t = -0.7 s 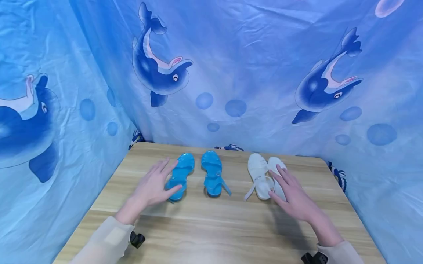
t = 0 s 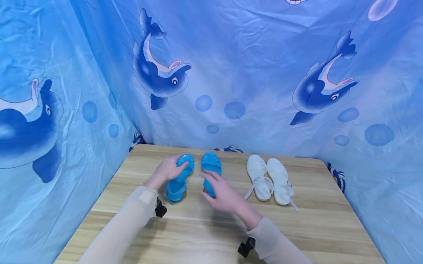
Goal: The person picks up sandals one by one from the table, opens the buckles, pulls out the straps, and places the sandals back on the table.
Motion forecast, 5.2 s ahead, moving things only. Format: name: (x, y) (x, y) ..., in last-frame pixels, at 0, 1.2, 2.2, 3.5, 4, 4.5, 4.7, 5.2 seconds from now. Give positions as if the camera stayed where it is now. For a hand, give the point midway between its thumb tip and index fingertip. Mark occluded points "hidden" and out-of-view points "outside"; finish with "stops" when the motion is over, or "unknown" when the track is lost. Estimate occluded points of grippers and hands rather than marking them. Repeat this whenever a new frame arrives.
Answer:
blue sandal: (180, 178) (180, 178) (200, 208) (206, 220) stops
left hand: (182, 159) (170, 171) (183, 203) (199, 243) (197, 246) (198, 236) (199, 237) (200, 240)
right hand: (196, 184) (174, 198) (210, 235) (199, 242) (200, 241) (200, 237) stops

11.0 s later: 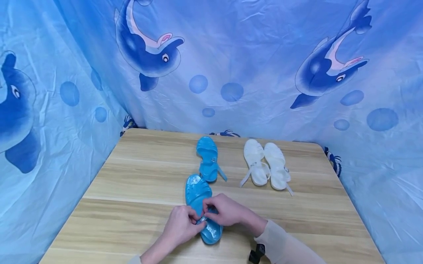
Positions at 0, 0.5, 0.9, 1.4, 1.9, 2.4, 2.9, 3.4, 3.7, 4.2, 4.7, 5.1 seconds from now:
left hand: (199, 225) (200, 225) (199, 225) (199, 225) (199, 225) (200, 226) (200, 225) (196, 219) (194, 213) (196, 216) (201, 220) (202, 221)
right hand: (200, 219) (198, 221) (200, 219) (200, 219) (200, 218) (200, 217) (200, 215) (192, 216) (192, 215) (199, 220) stops

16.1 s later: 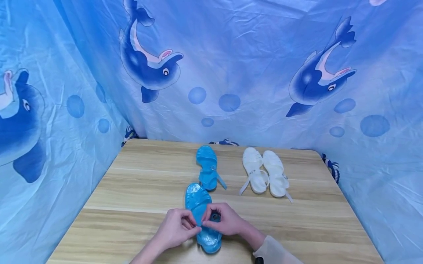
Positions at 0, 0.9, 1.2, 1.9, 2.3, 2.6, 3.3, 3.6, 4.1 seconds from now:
blue sandal: (202, 216) (203, 217) (199, 213) (180, 171) stops
left hand: (195, 231) (190, 191) (187, 189) (174, 152) (175, 154) (190, 142) (212, 167) (210, 170) (214, 169)
right hand: (200, 225) (203, 237) (195, 238) (171, 187) (172, 187) (188, 175) (205, 181) (206, 181) (209, 179)

